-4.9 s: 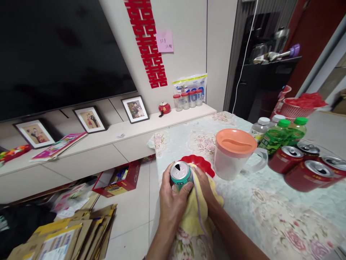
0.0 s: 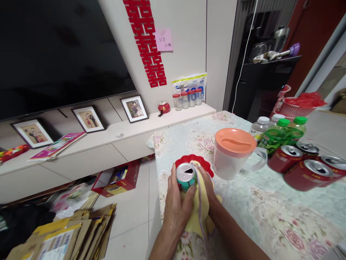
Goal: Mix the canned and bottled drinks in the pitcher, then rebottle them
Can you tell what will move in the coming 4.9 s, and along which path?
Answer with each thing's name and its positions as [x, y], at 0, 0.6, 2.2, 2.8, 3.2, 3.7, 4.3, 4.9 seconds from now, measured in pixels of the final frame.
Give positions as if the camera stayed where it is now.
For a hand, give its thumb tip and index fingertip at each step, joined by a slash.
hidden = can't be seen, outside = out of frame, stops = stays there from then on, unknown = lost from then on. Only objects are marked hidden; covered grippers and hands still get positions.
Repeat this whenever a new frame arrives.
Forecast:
green drink can: [187, 178] [183, 178] [179, 178] [184, 195] [188, 209] [186, 215] [181, 203] [225, 210]
yellow cloth: [198, 207] [196, 208] hidden [213, 219] [213, 246] [217, 257] [222, 254] [226, 218]
left hand: [191, 184]/[174, 164] [192, 185]/[177, 166] [187, 184]/[176, 167] [198, 203]/[186, 179] [202, 210]/[193, 189] [199, 209]/[194, 190] [195, 207]/[180, 185] [228, 216]/[208, 185]

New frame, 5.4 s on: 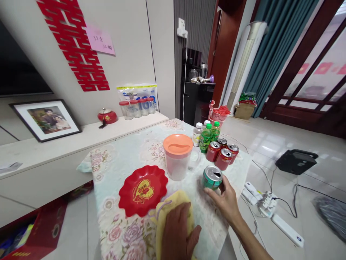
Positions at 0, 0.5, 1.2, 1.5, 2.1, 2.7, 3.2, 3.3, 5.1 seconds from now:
green drink can: [212, 179] [212, 168] stops
left hand: [193, 224]/[190, 204] [190, 223]/[194, 210] [136, 219]/[147, 200] [136, 217]/[144, 214] [133, 240]/[139, 215] [118, 242]/[106, 208] [118, 244]/[96, 218] [117, 244]/[96, 216] [163, 225]/[164, 205]
right hand: [205, 187]/[212, 172] [207, 171]/[213, 162] [211, 181]/[218, 175] [203, 195]/[204, 191] [192, 201]/[189, 201] [163, 225]/[165, 193] [169, 224]/[177, 193] [169, 225]/[177, 194] [191, 165]/[190, 164]

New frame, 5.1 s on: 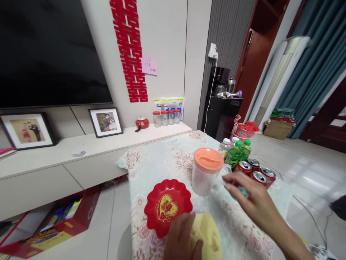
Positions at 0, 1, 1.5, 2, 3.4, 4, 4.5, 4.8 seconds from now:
green drink can: [243, 191] [243, 191] [243, 191] [243, 191] [240, 190] [241, 193] [250, 209] [255, 221]
orange pitcher lid: [209, 158] [205, 160] [206, 156] hidden hidden [190, 202] stops
clear plastic pitcher: [204, 178] [206, 177] [204, 174] [204, 174] [204, 174] [206, 172] [212, 182] [214, 180]
left hand: [190, 238]/[192, 216] [214, 183]/[194, 160] [200, 187]/[186, 165] [147, 215]/[147, 197] unknown
right hand: [227, 182]/[223, 181] [209, 158]/[212, 160] [204, 160]/[203, 159] unknown

